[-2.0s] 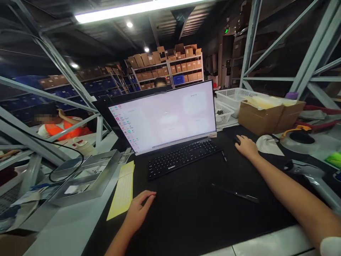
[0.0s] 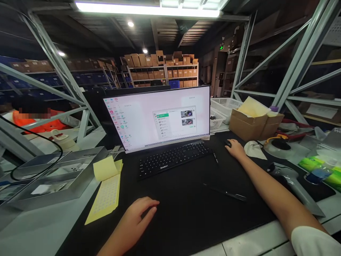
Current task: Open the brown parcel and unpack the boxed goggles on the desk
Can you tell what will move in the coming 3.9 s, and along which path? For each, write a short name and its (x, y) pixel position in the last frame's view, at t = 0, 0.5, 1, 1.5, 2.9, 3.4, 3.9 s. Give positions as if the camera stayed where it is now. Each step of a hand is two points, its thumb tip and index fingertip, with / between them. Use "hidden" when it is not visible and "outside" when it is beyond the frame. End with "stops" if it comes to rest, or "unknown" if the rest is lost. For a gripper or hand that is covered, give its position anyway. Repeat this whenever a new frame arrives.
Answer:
left hand: (153, 208)/(158, 205) (153, 208)/(159, 204) (153, 208)/(158, 205) (152, 206)/(157, 202) (143, 206)/(150, 191) (136, 204)/(142, 198) (143, 204)/(148, 197)

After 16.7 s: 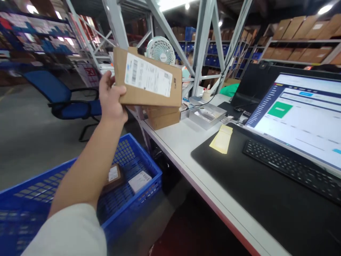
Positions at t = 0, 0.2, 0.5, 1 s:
brown cardboard parcel with white label: (149, 78) (189, 121) (265, 169) (289, 151)
left hand: (125, 91)/(112, 72) (162, 130)/(165, 106) (238, 153)/(239, 141) (287, 162)/(272, 145)

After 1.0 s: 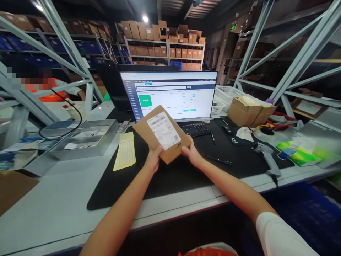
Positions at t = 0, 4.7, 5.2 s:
brown cardboard parcel with white label: (162, 134) (181, 163) (180, 167)
left hand: (161, 146)/(155, 135) (171, 145)/(177, 154) (172, 155)/(174, 148)
right hand: (183, 145)/(185, 135) (265, 157)/(271, 157) unknown

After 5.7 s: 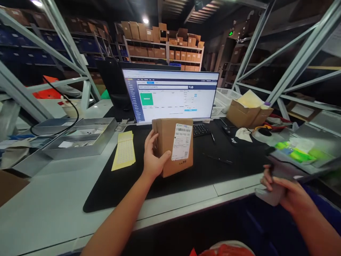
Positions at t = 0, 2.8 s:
brown cardboard parcel with white label: (174, 146) (122, 121)
gray handheld barcode scanner: (280, 174) (273, 140)
left hand: (171, 152)/(161, 135) (86, 123)/(98, 119)
right hand: (272, 176)/(265, 169) (200, 153)/(192, 146)

